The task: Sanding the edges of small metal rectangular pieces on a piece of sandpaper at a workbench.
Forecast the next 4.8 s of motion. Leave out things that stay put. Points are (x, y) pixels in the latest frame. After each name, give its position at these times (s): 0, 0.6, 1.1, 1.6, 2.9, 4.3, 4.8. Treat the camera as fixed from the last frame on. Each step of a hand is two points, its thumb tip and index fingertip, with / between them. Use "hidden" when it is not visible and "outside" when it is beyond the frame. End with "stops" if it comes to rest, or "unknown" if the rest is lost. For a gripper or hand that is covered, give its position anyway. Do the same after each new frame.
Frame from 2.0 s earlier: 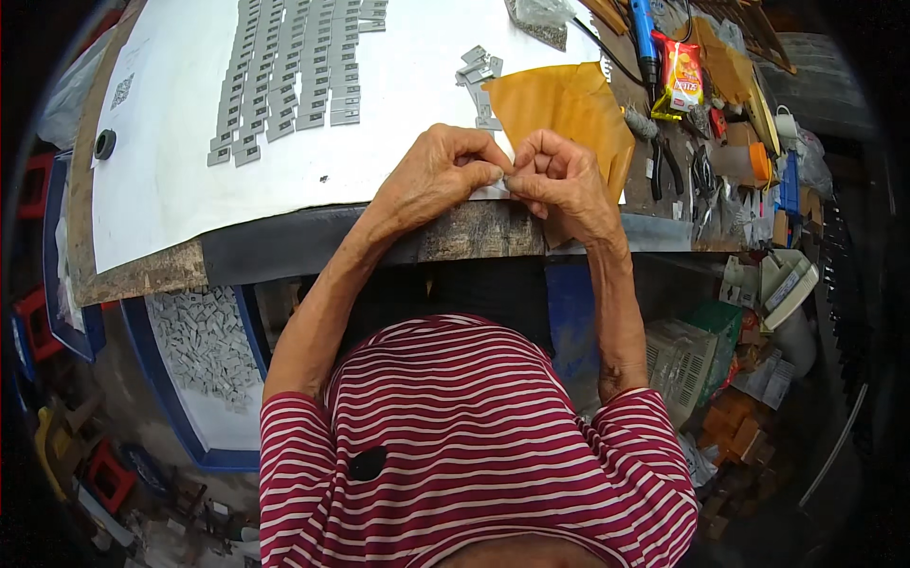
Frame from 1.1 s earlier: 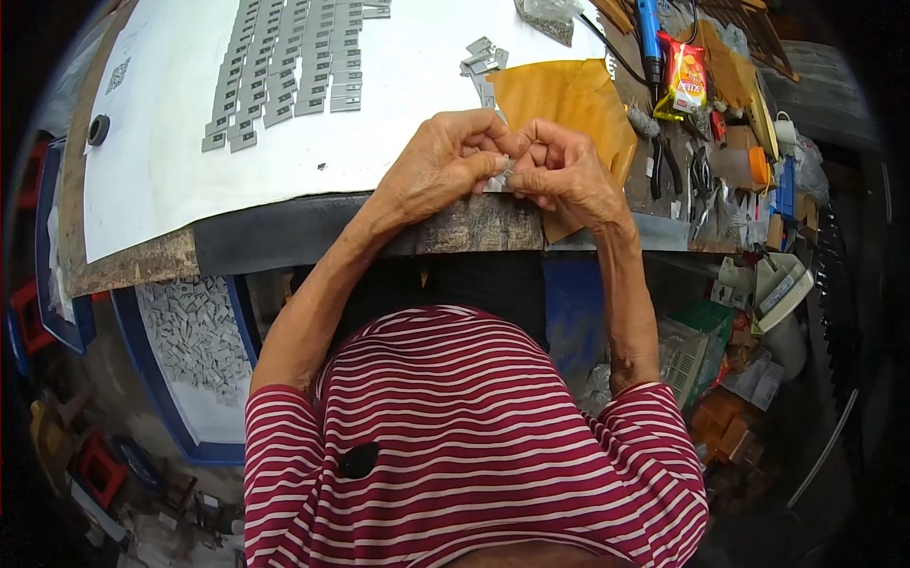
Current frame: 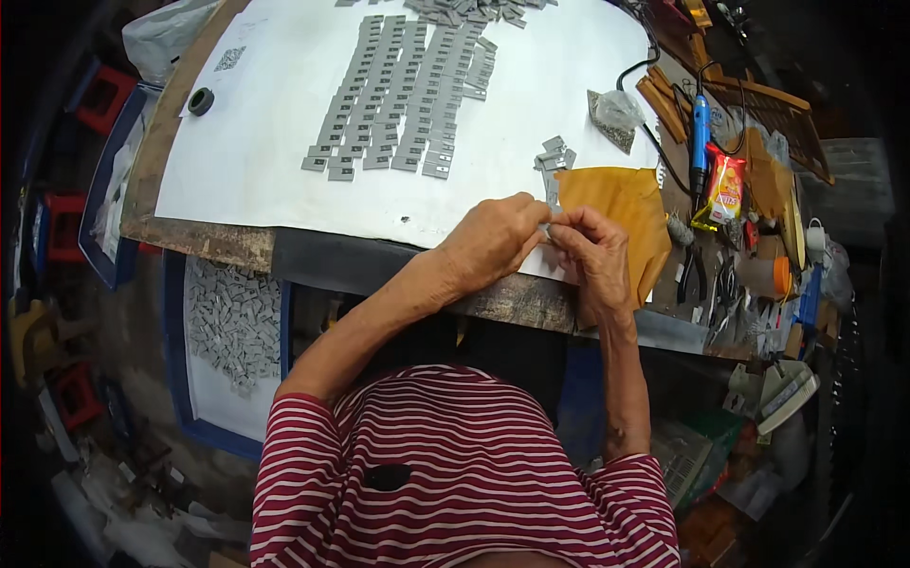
small gray rectangular metal piece: (546, 227) (537, 190) (483, 120) (474, 106) stops
left hand: (536, 236)/(544, 220) (523, 195)/(527, 182) (478, 126)/(476, 119) (465, 113)/(465, 103) (537, 157)/(528, 151) (552, 183)/(557, 176) (551, 182)/(557, 176)
right hand: (558, 228)/(552, 226) (545, 184)/(537, 186) (657, 235)/(653, 226) (661, 282)/(664, 273) (656, 279)/(656, 273) (624, 239)/(629, 239) (629, 233)/(634, 231)

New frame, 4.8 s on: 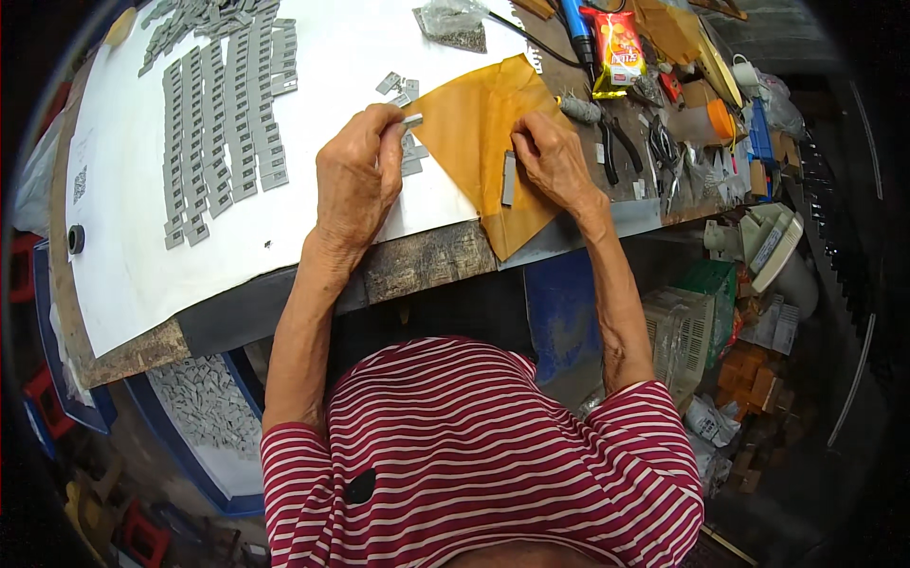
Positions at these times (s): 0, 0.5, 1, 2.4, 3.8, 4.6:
small gray rectangular metal piece: (411, 121) (417, 129) (425, 140) (433, 141) (453, 154) (453, 161)
left hand: (394, 127)/(397, 117) (406, 133)/(409, 123) (412, 144)/(417, 134) (419, 146)/(425, 135) (443, 156)/(446, 143) (441, 159)/(447, 149)
right hand: (521, 136)/(526, 132) (530, 128)/(533, 125) (526, 124)/(526, 117) (511, 131)/(502, 125) (481, 144)/(474, 141) (469, 160)/(470, 155)

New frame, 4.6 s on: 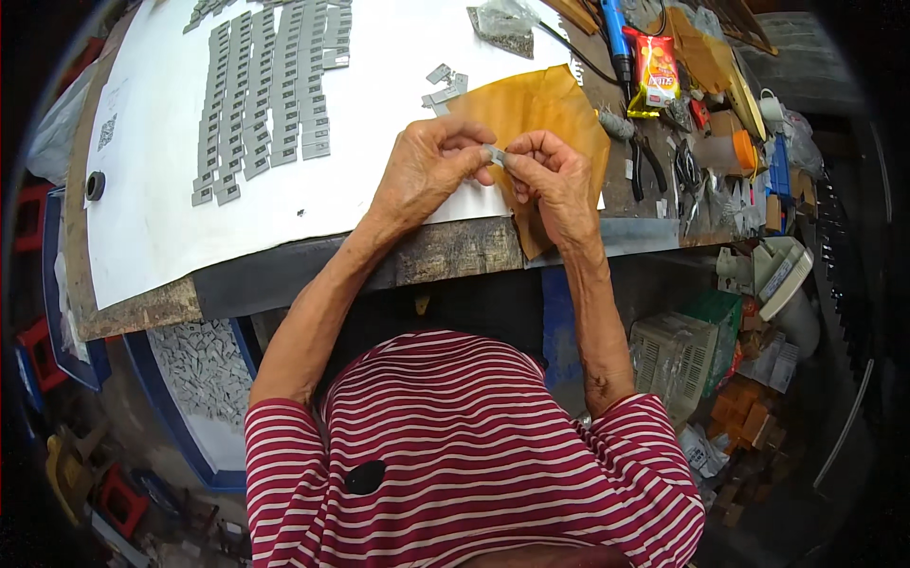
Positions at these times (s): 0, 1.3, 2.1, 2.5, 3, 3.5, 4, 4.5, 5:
small gray rectangular metal piece: (493, 155) (506, 156) (375, 96) (349, 80) stops
small gray rectangular metal piece: hidden hidden hidden hidden hidden hidden (424, 60) (410, 91) (416, 101)
left hand: (483, 151)/(489, 143) (489, 157)/(490, 145) (373, 100)/(370, 90) (342, 85)/(338, 77) (394, 75)/(393, 65) (419, 73)/(413, 69) (421, 62)/(419, 55) (406, 95)/(412, 84) (408, 111)/(418, 97)
right hand: (510, 156)/(510, 152) (520, 148)/(509, 146) (565, 149)/(554, 139) (598, 172)/(594, 163) (591, 178)/(591, 170) (591, 178)/(590, 170) (579, 169)/(577, 160) (558, 154)/(556, 153) (559, 154)/(557, 153)

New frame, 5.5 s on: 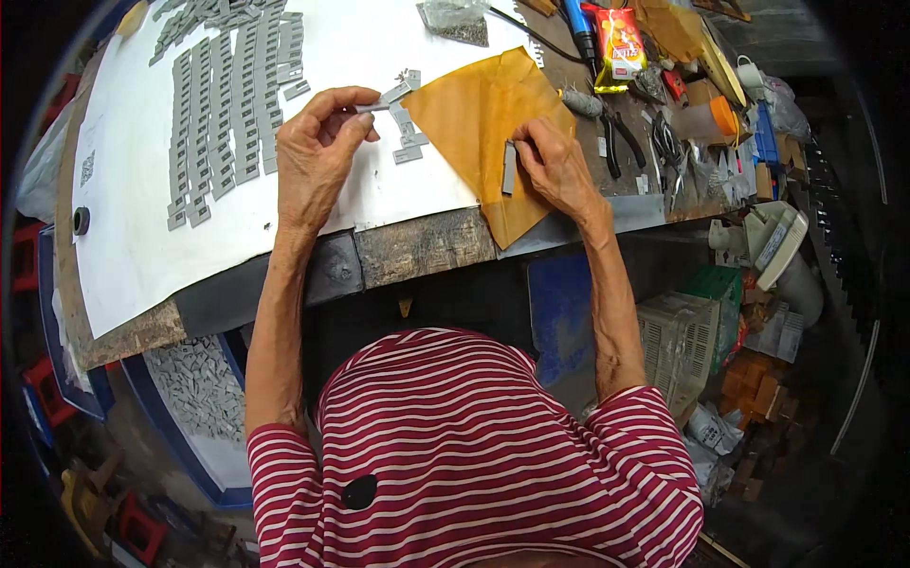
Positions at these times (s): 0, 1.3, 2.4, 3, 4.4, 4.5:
small gray rectangular metal piece: (371, 108) (379, 111) (380, 111) (381, 109) (406, 132) (408, 134)
left hand: (367, 121)/(372, 101) (372, 123)/(381, 105) (374, 124)/(381, 104) (375, 122)/(382, 104) (402, 142)/(410, 117) (404, 143)/(412, 118)
right hand: (525, 142)/(527, 138) (522, 148)/(521, 139) (525, 147)/(525, 139) (528, 144)/(532, 141) (443, 133)/(445, 140) (441, 136)/(442, 143)

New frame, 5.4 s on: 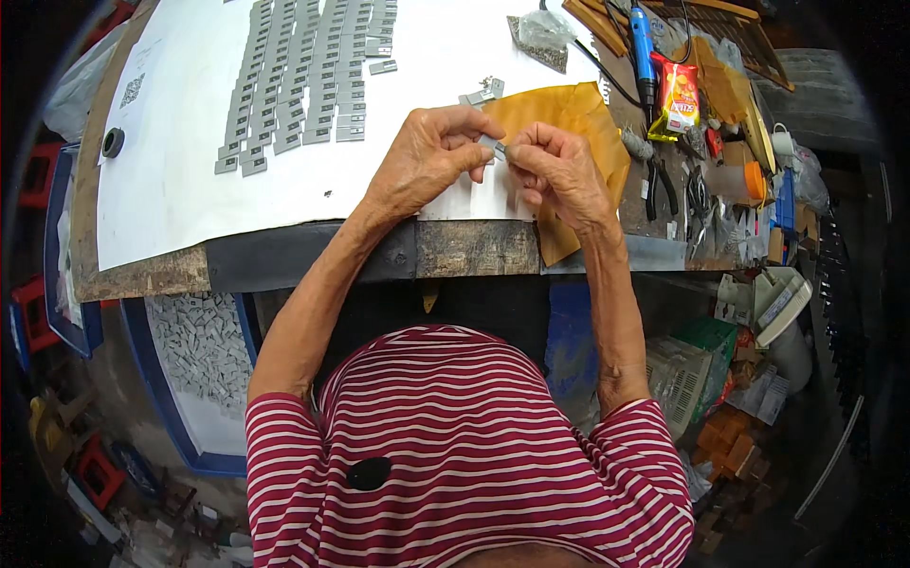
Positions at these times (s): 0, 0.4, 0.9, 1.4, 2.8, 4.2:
small gray rectangular metal piece: (493, 145) (494, 146) (487, 140) (410, 91) hidden (381, 71)
left hand: (488, 152)/(498, 138) (488, 150)/(493, 136) (475, 144)/(478, 126) (406, 95)/(402, 84) (392, 77)/(396, 67) (468, 90)/(465, 82)
right hand: (512, 146)/(514, 156) (509, 142)/(511, 155) (509, 134)/(504, 141) (564, 159)/(558, 158) (629, 201)/(626, 198) (579, 169)/(579, 163)

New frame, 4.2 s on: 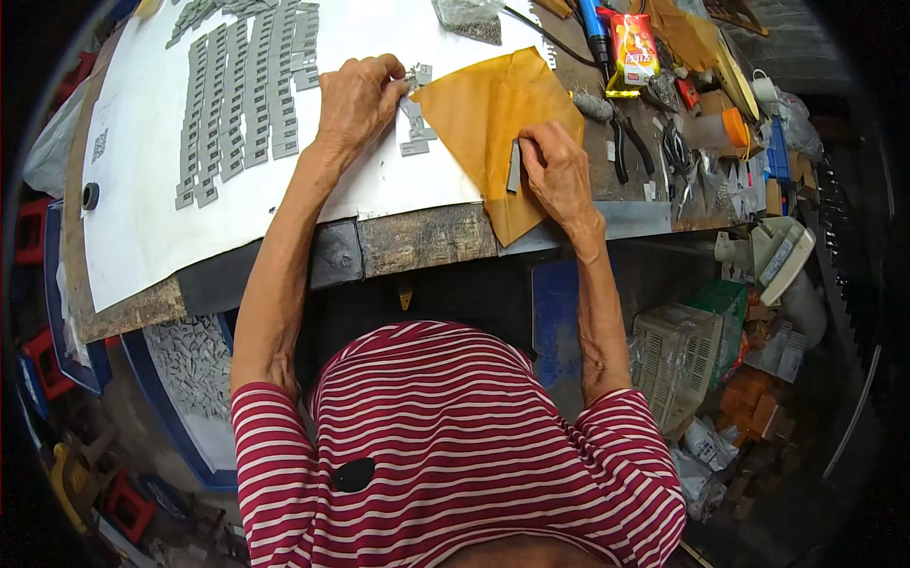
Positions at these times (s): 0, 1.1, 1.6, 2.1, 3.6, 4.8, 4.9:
small gray rectangular metal piece: (408, 82) (425, 72) (442, 126) (445, 129) (442, 126) (319, 101) (319, 100)
left hand: (400, 82)/(397, 74) (416, 70)/(417, 71) (436, 127)/(442, 119) (435, 134)/(442, 122) (435, 135)/(435, 114) (312, 109)/(309, 96) (312, 108)/(309, 96)
right hand: (530, 140)/(530, 134) (533, 134)/(533, 139) (514, 121)/(511, 124) (469, 126)/(469, 124) (457, 118)/(459, 124) (585, 143)/(576, 136) (594, 147)/(585, 141)

